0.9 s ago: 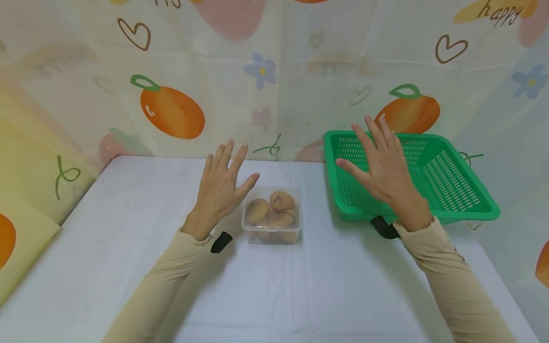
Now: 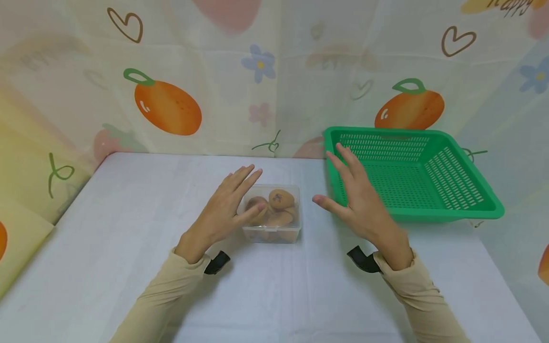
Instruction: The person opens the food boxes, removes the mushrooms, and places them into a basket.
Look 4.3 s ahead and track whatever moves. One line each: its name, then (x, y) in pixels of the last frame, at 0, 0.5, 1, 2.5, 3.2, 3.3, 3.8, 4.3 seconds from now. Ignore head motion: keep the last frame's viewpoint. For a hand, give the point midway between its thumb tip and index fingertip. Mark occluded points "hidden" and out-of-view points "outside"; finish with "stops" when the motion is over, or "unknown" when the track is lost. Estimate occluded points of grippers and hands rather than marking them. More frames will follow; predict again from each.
clear hinged food box lid: (272, 206) (272, 206) (273, 206) (273, 206) (273, 201) (273, 198) (273, 190) (272, 171)
left hand: (257, 188) (267, 213) (273, 224) (271, 223) (270, 217) (269, 211) (244, 201) (244, 184)
right hand: (315, 175) (289, 205) (285, 210) (287, 207) stops

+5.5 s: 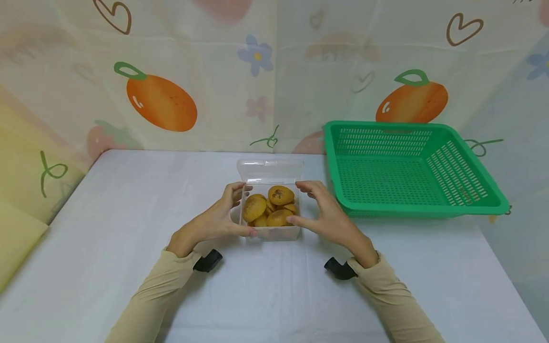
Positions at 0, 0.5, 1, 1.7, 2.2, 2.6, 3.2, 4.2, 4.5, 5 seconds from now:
yellow-brown mushroom: (279, 218) (279, 218) (279, 218) (280, 218) (280, 218) (280, 218) (285, 207) (296, 201) (320, 187) (353, 174)
right hand: (287, 201) (277, 208) (271, 216) (269, 219) (269, 218) (269, 219) (280, 198) (296, 196) (316, 184) (351, 169)

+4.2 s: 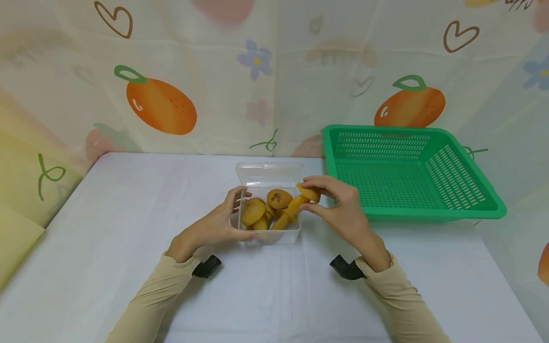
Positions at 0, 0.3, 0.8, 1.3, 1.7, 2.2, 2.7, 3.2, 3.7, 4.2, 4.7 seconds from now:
yellow-brown mushroom: (296, 204) (319, 190) (353, 177) (374, 177) (382, 180) (385, 185) (382, 193) (378, 197) (374, 191) stops
right hand: (296, 199) (315, 187) (350, 172) (372, 172) (381, 176) (381, 180) (376, 188) (376, 190) (371, 180) (340, 190) (299, 204)

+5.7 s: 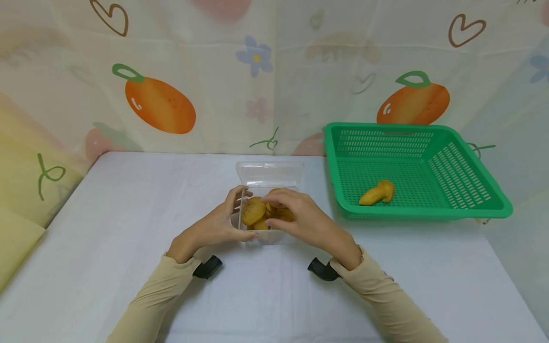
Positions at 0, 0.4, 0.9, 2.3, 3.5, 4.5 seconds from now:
yellow-brown mushroom: (254, 212) (254, 212) (254, 214) (272, 208) (329, 180) (372, 172)
right hand: (259, 213) (253, 213) (247, 216) (268, 202) (326, 179) (369, 169)

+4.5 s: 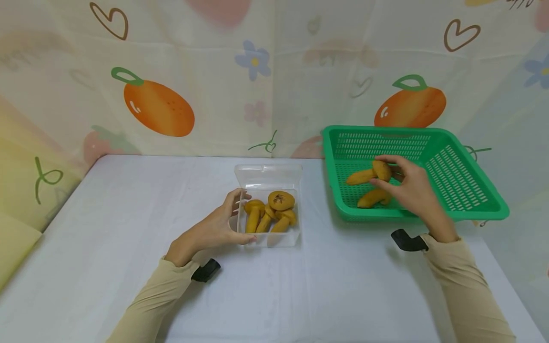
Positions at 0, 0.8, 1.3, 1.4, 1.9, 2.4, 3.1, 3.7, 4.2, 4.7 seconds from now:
yellow-brown mushroom: (370, 174) (369, 175) (358, 186) stops
right hand: (367, 171) (367, 173) (363, 179) (363, 179) (359, 175) (330, 184) (294, 197) (272, 204) (270, 206) (269, 201)

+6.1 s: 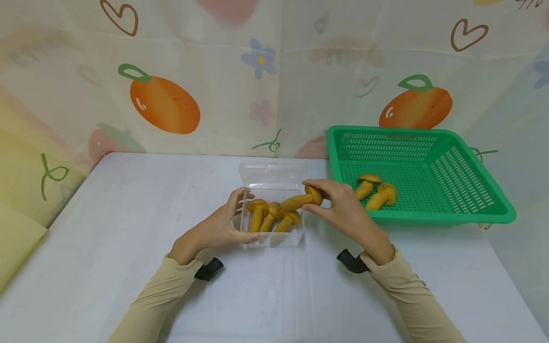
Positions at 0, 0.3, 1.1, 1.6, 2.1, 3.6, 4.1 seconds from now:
yellow-brown mushroom with dark-marked cap: (302, 199) (307, 198) (361, 183) (386, 185) (400, 191) (403, 198) (403, 198)
right hand: (298, 196) (304, 195) (360, 180) (383, 181) (396, 188) (399, 187) (390, 186)

